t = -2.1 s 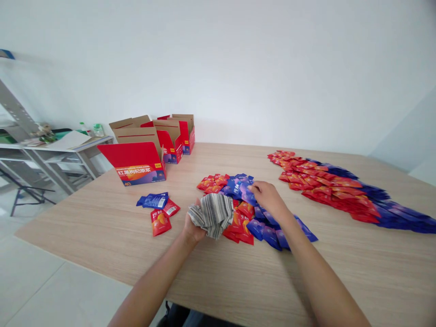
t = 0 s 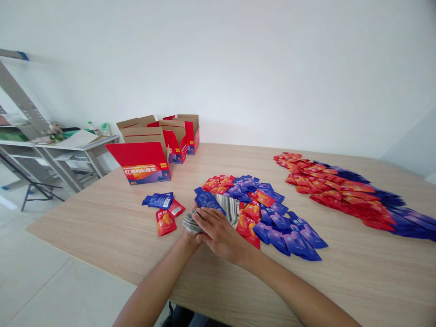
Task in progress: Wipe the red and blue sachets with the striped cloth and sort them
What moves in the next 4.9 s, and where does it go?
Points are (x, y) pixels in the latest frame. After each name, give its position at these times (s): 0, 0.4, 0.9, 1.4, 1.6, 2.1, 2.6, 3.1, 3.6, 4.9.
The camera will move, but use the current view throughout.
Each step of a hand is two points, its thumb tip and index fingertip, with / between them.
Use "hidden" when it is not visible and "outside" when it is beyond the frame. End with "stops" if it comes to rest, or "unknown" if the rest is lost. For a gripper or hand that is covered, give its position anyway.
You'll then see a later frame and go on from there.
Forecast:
striped cloth: (215, 212) (202, 225) (201, 222) (204, 227) (205, 229) (200, 218) (209, 210) (193, 201) (209, 209) (212, 231)
blue sachet: (206, 203) (208, 208) (214, 204) (202, 206) (212, 202) (206, 206) (201, 192) (170, 194) (176, 187) (176, 187)
red sachet: hidden hidden hidden hidden hidden hidden hidden (237, 206) (244, 203) (216, 200)
left hand: (197, 208)/(202, 199) (205, 203)/(215, 205) (199, 198)/(215, 199) unknown
right hand: (197, 234)/(192, 216) (209, 219)/(205, 202) (220, 209)/(209, 202) (199, 233)/(200, 209) (205, 220)/(208, 200) (197, 236)/(205, 205) (220, 203)/(223, 186) (236, 242)/(229, 213) (251, 199)/(248, 206) (210, 218)/(212, 197)

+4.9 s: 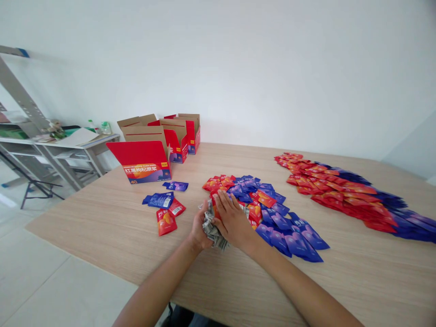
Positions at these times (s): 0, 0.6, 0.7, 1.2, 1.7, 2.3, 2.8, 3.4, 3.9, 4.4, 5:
striped cloth: (213, 231) (205, 211) (205, 211) (207, 205) (205, 205) (201, 216) (207, 229) (216, 207) (204, 225) (202, 213) (211, 231)
red sachet: (217, 200) (212, 230) (212, 228) (213, 230) (217, 227) (217, 205) (214, 207) (204, 214) (210, 206) (210, 210) (219, 199)
left hand: (207, 202)/(220, 204) (198, 199)/(212, 203) (198, 200)/(212, 204) (197, 198)/(209, 201) (196, 197)/(207, 204) (195, 196)/(209, 197) (207, 202)/(228, 205) (192, 201)/(208, 198) (201, 200)/(221, 201) (197, 196)/(212, 202) (211, 204)/(231, 206)
right hand: (211, 218)/(213, 197) (202, 251)/(203, 210) (204, 252)/(203, 208) (203, 256)/(202, 212) (207, 249)/(202, 213) (223, 204)/(217, 200) (206, 235)/(210, 200) (203, 236)/(200, 208) (203, 230)/(206, 204) (224, 236)/(208, 212) (202, 228)/(211, 201)

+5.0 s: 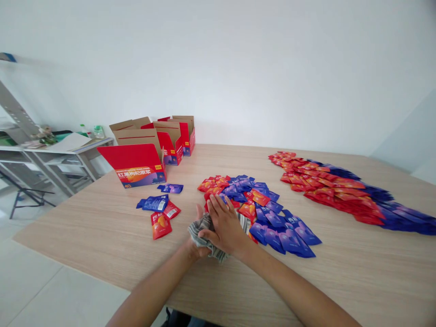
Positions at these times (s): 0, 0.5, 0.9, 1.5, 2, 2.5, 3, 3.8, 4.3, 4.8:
striped cloth: (205, 233) (211, 224) (180, 201) (212, 215) (213, 220) (199, 218) (205, 227) (197, 216) (196, 212) (201, 211)
red sachet: (213, 200) (210, 208) (171, 195) (174, 197) stops
red sachet: (248, 210) (248, 210) (241, 211) (238, 204) (237, 201) (215, 206) (217, 207) (207, 226) (210, 230) (202, 207)
left hand: (205, 205)/(225, 206) (207, 203)/(216, 202) (165, 192)/(172, 183) (204, 202)/(212, 203) (202, 202)/(217, 205) (194, 200)/(209, 207) (204, 202)/(222, 205) (192, 200)/(205, 204) (189, 198)/(204, 205) unknown
right hand: (197, 230)/(205, 202) (227, 202)/(223, 182) (242, 217)/(243, 209) (243, 205)/(238, 201) (245, 207)/(243, 206) (210, 229)/(205, 216) (210, 213)/(213, 196) (194, 259)/(198, 210) (204, 252)/(197, 217) (199, 239)/(196, 208)

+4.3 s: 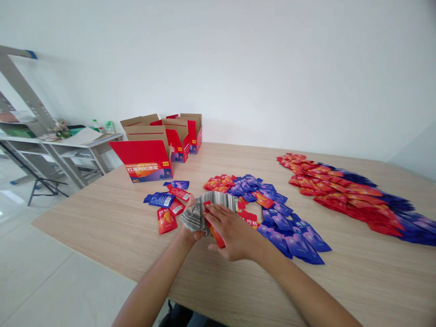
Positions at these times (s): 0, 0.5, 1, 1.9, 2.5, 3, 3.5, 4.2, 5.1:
striped cloth: (202, 210) (207, 209) (211, 208) (209, 227) (210, 206) (207, 226) (193, 195) (190, 193) (209, 224)
red sachet: (215, 229) (208, 205) (206, 208) (217, 201) (205, 216) (214, 212) (182, 192) (177, 186) (189, 190)
red sachet: (264, 200) (264, 200) (264, 200) (264, 200) (264, 200) (264, 200) (264, 198) (265, 197) (216, 201)
right hand: (209, 250)/(203, 215) (204, 237)/(202, 206) (211, 220)/(205, 202) (221, 210)/(214, 193) (203, 234)/(200, 209) (202, 230)/(210, 201) (249, 195)/(254, 188) (274, 201)/(270, 201) (219, 215)/(211, 203)

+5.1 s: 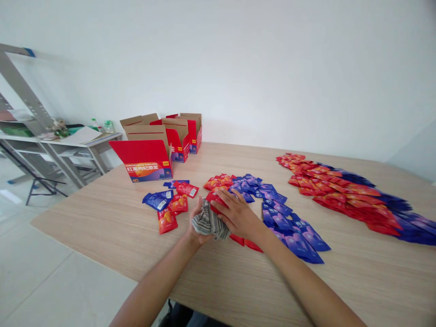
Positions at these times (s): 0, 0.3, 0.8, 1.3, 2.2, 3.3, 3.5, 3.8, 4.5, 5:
striped cloth: (209, 223) (213, 213) (208, 223) (220, 208) (207, 227) (212, 231) (214, 216) (191, 197) (212, 208) (205, 204)
red sachet: (217, 201) (211, 208) (219, 200) (205, 204) (217, 204) (220, 201) (210, 196) (180, 192) (172, 195) (172, 195)
red sachet: (237, 238) (237, 238) (237, 238) (237, 238) (237, 238) (237, 238) (237, 238) (237, 238) (237, 238) (235, 226)
left hand: (201, 196)/(218, 198) (193, 198)/(218, 198) (200, 196)/(223, 200) (196, 198)/(209, 207) (205, 199)/(225, 199) (218, 206)/(228, 205) (209, 199)/(216, 198) (178, 190)/(183, 183) (201, 197)/(210, 192) (195, 195)/(203, 188)
right hand: (219, 215)/(211, 202) (202, 233)/(206, 205) (213, 215)/(215, 197) (207, 224)/(199, 207) (221, 209)/(216, 197) (208, 219)/(215, 193) (224, 203)/(229, 187) (249, 239)/(245, 218) (247, 249)/(241, 213) (228, 238)/(227, 225)

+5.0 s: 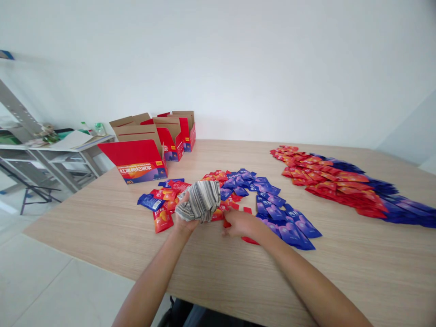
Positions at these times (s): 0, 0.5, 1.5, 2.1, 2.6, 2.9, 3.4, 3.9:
striped cloth: (200, 201) (217, 213) (205, 221) (211, 203) (211, 204) (205, 201) (197, 213) hidden
red sachet: (228, 221) (224, 215) (216, 201) (203, 221) (202, 211) (195, 208) (206, 203) (213, 195)
left hand: (190, 193)/(197, 186) (206, 198)/(217, 201) (206, 198)/(220, 198) (193, 196)/(203, 204) (194, 197)/(202, 200) (188, 196)/(190, 203) (190, 194)/(204, 191) unknown

